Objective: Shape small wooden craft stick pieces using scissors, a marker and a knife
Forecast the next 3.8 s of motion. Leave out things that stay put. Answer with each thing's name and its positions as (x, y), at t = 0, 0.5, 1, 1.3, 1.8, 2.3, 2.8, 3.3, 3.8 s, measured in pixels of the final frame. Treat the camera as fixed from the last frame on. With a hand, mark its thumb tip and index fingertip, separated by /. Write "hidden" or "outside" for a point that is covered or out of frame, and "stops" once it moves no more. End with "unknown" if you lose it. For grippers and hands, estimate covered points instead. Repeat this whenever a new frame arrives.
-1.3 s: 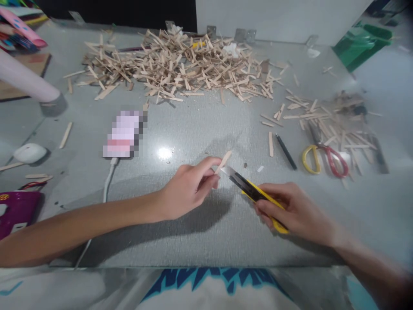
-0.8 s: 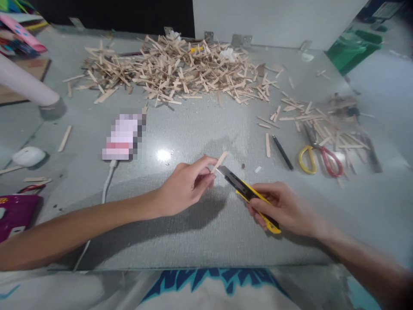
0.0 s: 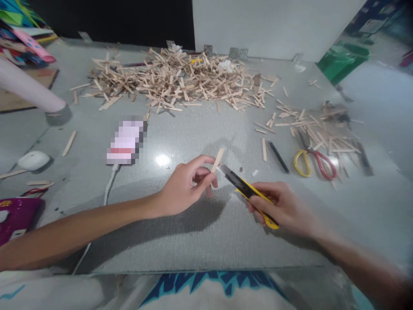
yellow and black utility knife: (250, 195) (247, 194) (256, 196) (258, 195) (256, 195) (251, 195) (254, 197) (258, 189) (258, 187)
left hand: (219, 174)/(219, 171) (216, 179)/(219, 176) (212, 178)/(219, 177) (221, 176)/(221, 173) (221, 177)/(218, 174) (216, 180)/(218, 175) (211, 179)/(220, 175) (212, 165)/(212, 177) (204, 166)/(211, 180)
right hand: (245, 198)/(250, 211) (242, 201)/(253, 215) (253, 200)/(259, 215) (252, 196)/(259, 212) (250, 196)/(258, 212) (247, 201)/(256, 214) (251, 199)/(255, 213) (255, 186)/(248, 195) (255, 185)/(251, 196)

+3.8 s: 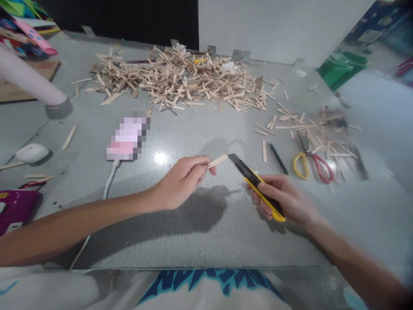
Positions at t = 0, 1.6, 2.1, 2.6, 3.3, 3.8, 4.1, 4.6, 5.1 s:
wooden craft stick: (213, 164) (211, 152) (219, 136) (219, 141) (216, 147) (217, 149) (221, 145) (215, 152) (212, 152)
red and yellow handled scissors: (308, 157) (309, 157) (290, 156) (281, 173) (264, 203) (260, 203) (260, 201) (254, 199) (250, 199)
left hand: (206, 164)/(212, 179) (197, 157)/(209, 141) (217, 125)/(212, 139) (219, 128)/(219, 143) (216, 139)/(218, 153) (218, 140)/(216, 155) (223, 134)/(220, 147) (216, 141)/(212, 162) (219, 141)/(209, 166)
right hand: (255, 185)/(251, 196) (308, 163)/(312, 170) (317, 161)/(277, 170) unknown

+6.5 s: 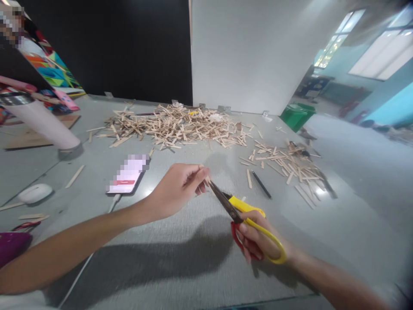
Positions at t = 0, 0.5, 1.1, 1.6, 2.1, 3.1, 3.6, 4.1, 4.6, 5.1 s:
wooden craft stick: (206, 179) (206, 181) (206, 182) (207, 184) (206, 183) (210, 180) (208, 185) (208, 185) (200, 163) (211, 176)
left hand: (211, 169)/(207, 188) (210, 170)/(203, 192) (211, 172)/(203, 192) (213, 173)/(203, 193) (212, 172)/(203, 194) (214, 193)/(225, 184) (208, 192)/(220, 194) (199, 186)/(221, 190) (192, 170)/(206, 169) (215, 181)/(205, 191)
right hand: (238, 224)/(243, 240) (237, 227)/(246, 245) (234, 225)/(242, 242) (237, 229)/(248, 252) (241, 229)/(242, 246) (243, 222)/(245, 248) (232, 228)/(245, 245) (235, 224)/(247, 247) (243, 215)/(249, 240) (244, 218)/(243, 241)

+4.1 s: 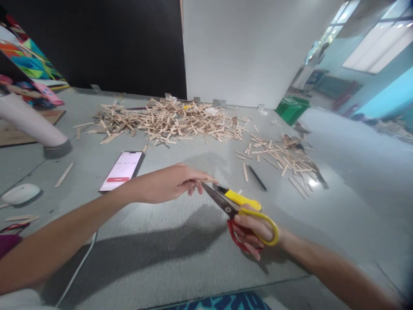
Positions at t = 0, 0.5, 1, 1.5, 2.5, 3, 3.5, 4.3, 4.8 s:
wooden craft stick: (204, 180) (196, 158) (207, 171) (212, 174) (209, 176) (200, 174) (199, 151) (195, 151) (201, 175)
red and yellow handled scissors: (235, 214) (240, 209) (237, 211) (240, 210) (240, 209) (243, 201) (237, 199) (235, 201) (240, 212)
left hand: (196, 181)/(218, 184) (188, 165)/(202, 163) (211, 175)/(202, 186) (212, 181)/(210, 187) (212, 185)/(209, 190) (205, 178)/(205, 179) (196, 151)/(195, 165) (191, 156)/(194, 153) (204, 162)/(200, 174)
right hand: (232, 217)/(244, 237) (239, 208)/(246, 231) (240, 210)/(239, 232) (243, 208)/(249, 233) (244, 208)/(247, 232) (244, 195)/(247, 221) (237, 195)/(239, 218) (234, 200)/(236, 221) (246, 217)/(236, 218)

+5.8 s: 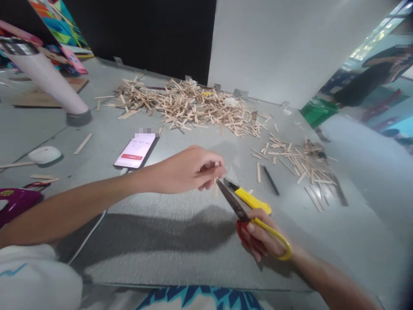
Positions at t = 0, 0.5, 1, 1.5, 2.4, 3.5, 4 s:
wooden craft stick: (216, 181) (224, 169) (222, 171) (221, 165) (225, 170) (221, 171) (220, 175)
left hand: (230, 174)/(214, 185) (232, 179)/(234, 179) (227, 188)/(232, 183) (225, 175)/(233, 165) (222, 180)/(216, 191) (216, 179)/(208, 187) (212, 179)/(210, 188)
right hand: (246, 225)/(250, 242) (250, 219)/(251, 237) (251, 221)/(250, 237) (257, 219)/(256, 240) (252, 219)/(253, 241) (245, 218)/(249, 235) (242, 219)/(254, 243)

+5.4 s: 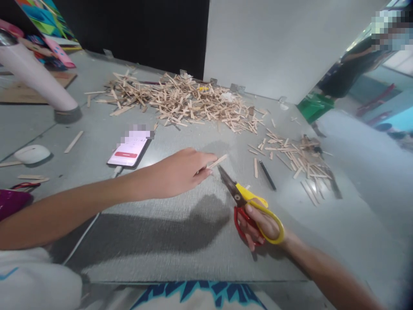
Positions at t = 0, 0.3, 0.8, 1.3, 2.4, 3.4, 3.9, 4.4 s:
wooden craft stick: (215, 163) (213, 159) (214, 162) (211, 161) (229, 167) (224, 163) (224, 161) (222, 157)
red and yellow handled scissors: (242, 205) (243, 205) (245, 202) (243, 203) (249, 211) (248, 209) (248, 209) (270, 172)
left hand: (211, 169)/(203, 176) (210, 167)/(203, 173) (210, 169)/(204, 175) (216, 164)/(220, 167) (225, 166)/(233, 164) (222, 163)/(227, 165) (221, 160)/(226, 162) (219, 158)/(222, 157)
right hand: (245, 204)/(242, 227) (250, 207)/(241, 229) (250, 206)/(241, 225) (249, 205)/(242, 226) (251, 228)/(244, 233) (249, 223)/(243, 229) (250, 222)/(243, 228) (261, 178)/(271, 180)

